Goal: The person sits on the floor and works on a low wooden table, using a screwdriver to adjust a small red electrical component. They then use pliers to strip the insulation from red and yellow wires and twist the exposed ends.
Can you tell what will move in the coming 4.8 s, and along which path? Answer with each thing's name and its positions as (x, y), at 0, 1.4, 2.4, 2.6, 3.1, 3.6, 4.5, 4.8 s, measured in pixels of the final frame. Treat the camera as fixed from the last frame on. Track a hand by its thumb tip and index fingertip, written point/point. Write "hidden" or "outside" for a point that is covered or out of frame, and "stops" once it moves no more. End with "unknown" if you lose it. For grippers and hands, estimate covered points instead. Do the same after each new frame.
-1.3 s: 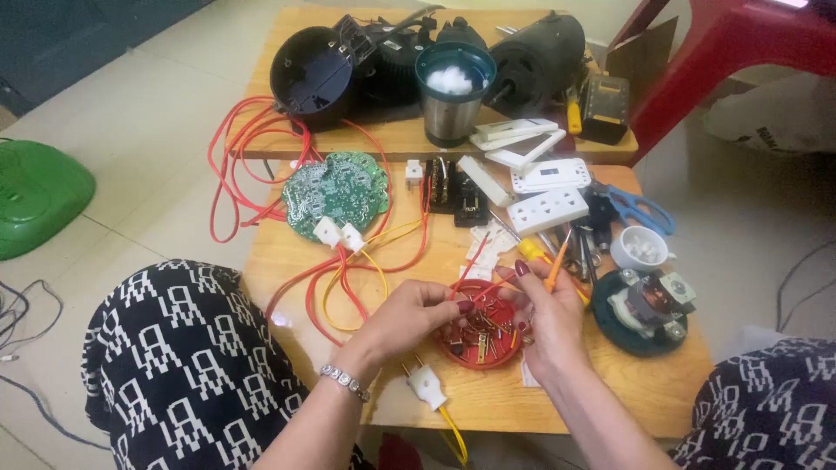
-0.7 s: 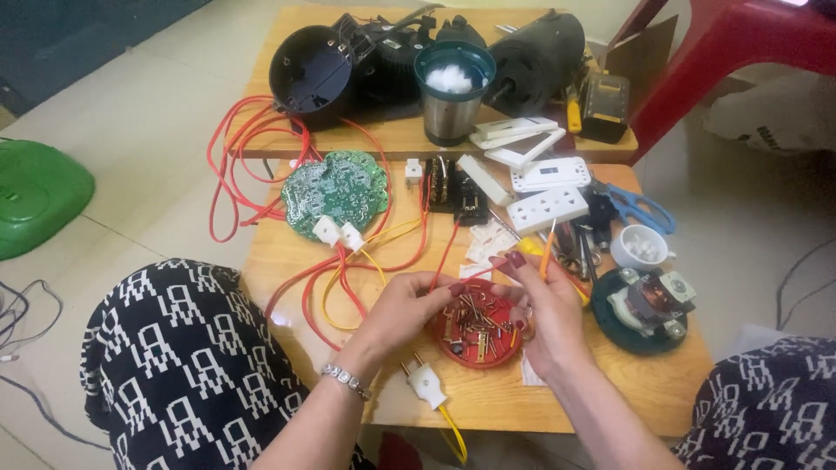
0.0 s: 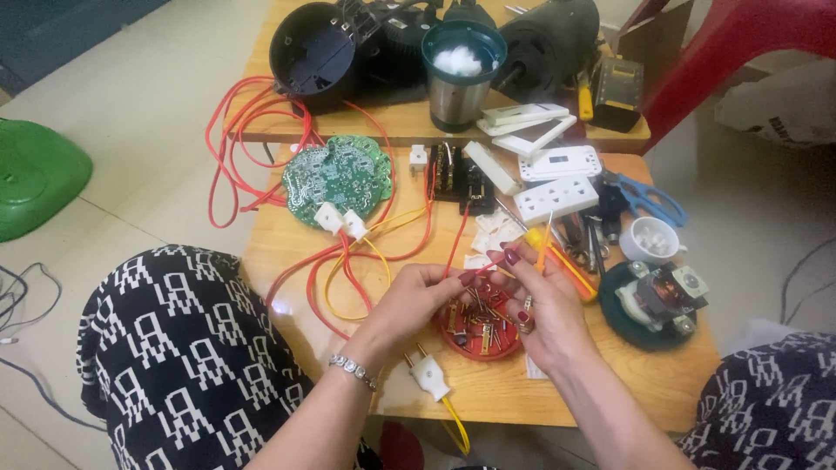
small orange screwdriver: (542, 256) (533, 264) (546, 271) (548, 269) (533, 274) (530, 273) stops
round red dish of metal parts: (481, 317) (481, 317) (480, 282) (486, 283) stops
left hand: (466, 287)/(476, 289) (464, 283)/(472, 274) (433, 267)/(443, 263) (437, 259)/(440, 256) (460, 274)/(458, 266) (460, 273)/(461, 265) (466, 267)/(468, 262) (480, 289)/(482, 276)
right hand: (513, 256)/(511, 246) (500, 268)/(503, 270) (520, 289)/(527, 267) (527, 288)/(533, 268) (514, 287)/(514, 276) (515, 290)/(509, 275) (510, 292)/(504, 275) (510, 287)/(503, 271)

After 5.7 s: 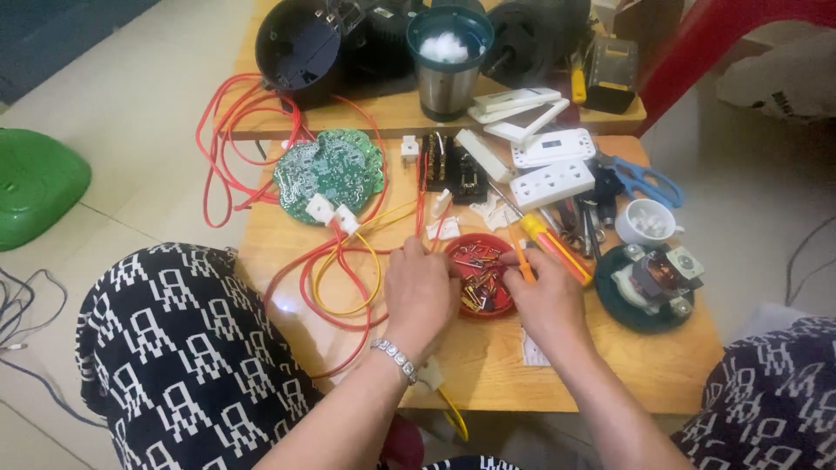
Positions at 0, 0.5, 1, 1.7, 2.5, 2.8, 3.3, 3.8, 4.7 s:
small orange screwdriver: (522, 261) (518, 263) (467, 263) (474, 273) (469, 278) (463, 279) (462, 279) (464, 278) (464, 270)
brass plug pin: hidden hidden (437, 241) (442, 247) (444, 261) (440, 263) (440, 262) (439, 262) (437, 253)
left hand: (454, 281)/(452, 278) (443, 266)/(445, 262) (429, 246)/(437, 229) (437, 248)/(454, 232) (438, 261)/(451, 246) (433, 261)/(448, 248) (435, 260)/(450, 249) (435, 258)/(450, 249) (429, 254)/(442, 244)
right hand: (507, 278)/(501, 262) (504, 281)/(497, 264) (492, 288)/(480, 267) (498, 286)/(479, 271) (492, 294)/(474, 280) (490, 297)/(473, 285) (488, 301)/(478, 287) (494, 288)/(484, 285) (489, 291)/(478, 279)

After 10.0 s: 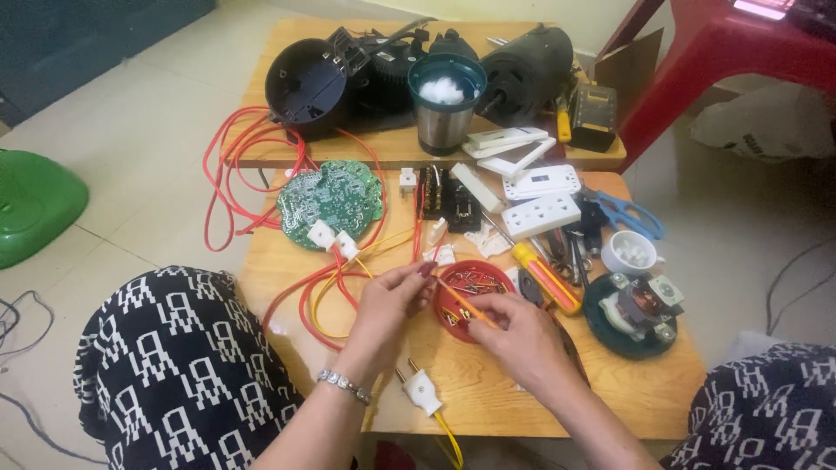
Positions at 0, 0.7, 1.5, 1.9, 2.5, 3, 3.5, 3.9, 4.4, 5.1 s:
small orange screwdriver: (466, 304) (509, 285) (512, 285) (513, 286) (514, 285) (516, 284) (527, 282) (528, 276) (532, 267) (490, 282)
brass plug pin: (432, 275) (466, 289) (469, 290) (470, 289) (473, 288) (475, 287) (492, 285) (490, 283) (491, 274) (451, 306)
left hand: (422, 275)/(434, 266) (449, 301)/(463, 289) (455, 303)/(466, 293) (457, 301)/(469, 288) (462, 303)/(472, 286) (464, 303)/(475, 291) (428, 292)/(419, 282) (431, 287)/(427, 278) (455, 307)/(458, 299) (443, 284)/(453, 267)
right hand: (476, 328)/(471, 312) (483, 296)/(475, 289) (487, 293)/(479, 290) (488, 293)/(480, 287) (489, 294)/(481, 288) (491, 292)/(484, 287) (496, 283)/(496, 286) (496, 280)/(496, 280) (502, 270)/(497, 269) (473, 302)/(461, 292)

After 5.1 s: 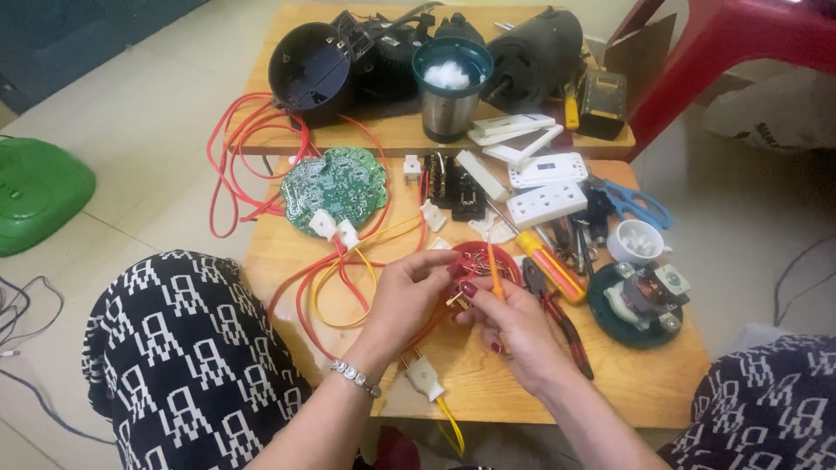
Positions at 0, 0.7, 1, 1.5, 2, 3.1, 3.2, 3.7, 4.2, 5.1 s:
small orange screwdriver: (495, 274) (551, 253) (543, 256) (538, 258) (539, 257) (541, 259) (541, 258) (539, 259) (536, 260) (498, 282)
brass plug pin: (456, 298) (504, 264) (498, 268) (494, 271) (493, 271) (496, 271) (497, 271) (495, 271) (491, 272) hidden
left hand: (448, 276)/(458, 258) (463, 294)/(470, 277) (465, 298)/(471, 283) (467, 295)/(471, 281) (466, 293)/(471, 281) (461, 295)/(468, 279) (463, 296)/(469, 280) (463, 295)/(467, 283) (465, 294)/(470, 283) (424, 250)/(430, 248)
right hand: (478, 294)/(465, 284) (519, 254)/(517, 262) (514, 259)/(514, 264) (510, 266)/(509, 270) (512, 267)/(509, 270) (514, 265)/(514, 268) (514, 265)/(513, 268) (508, 267)/(508, 266) (506, 266)/(505, 267) (484, 300)/(489, 296)

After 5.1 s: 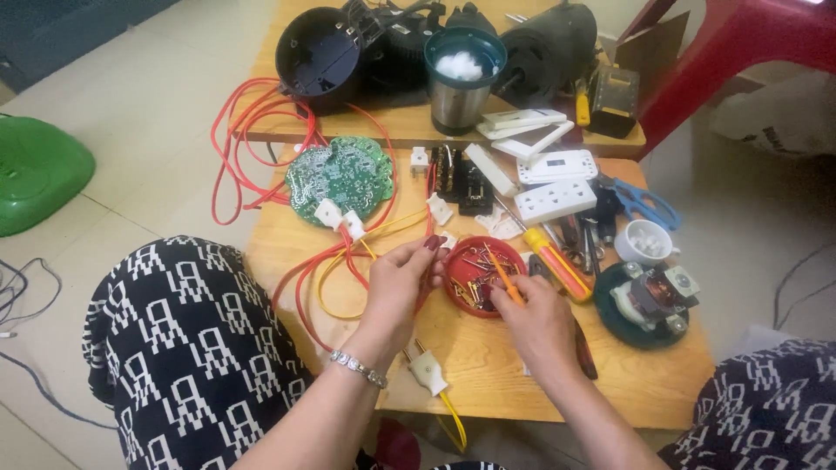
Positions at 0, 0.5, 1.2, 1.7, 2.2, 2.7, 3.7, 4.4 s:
small orange screwdriver: (506, 278) (506, 278) (507, 276) (519, 269) (519, 270) (519, 272) (486, 297) (486, 297)
red and black pliers: (572, 326) (572, 326) (572, 326) (572, 326) (572, 326) (572, 326) (572, 326) (557, 310)
left hand: (433, 243)/(439, 241) (432, 244)/(434, 242) (434, 243)/(440, 240) (433, 239)/(432, 235) (429, 241)/(430, 237) (438, 264)/(438, 242) (455, 284)/(462, 263) (450, 275)/(462, 257)
right hand: (491, 295)/(496, 291) (493, 298)/(496, 294) (495, 294)/(499, 292) (506, 286)/(508, 286) (507, 286)/(508, 286) (506, 286)/(506, 280) (551, 296)/(567, 288) (526, 315)/(564, 325)

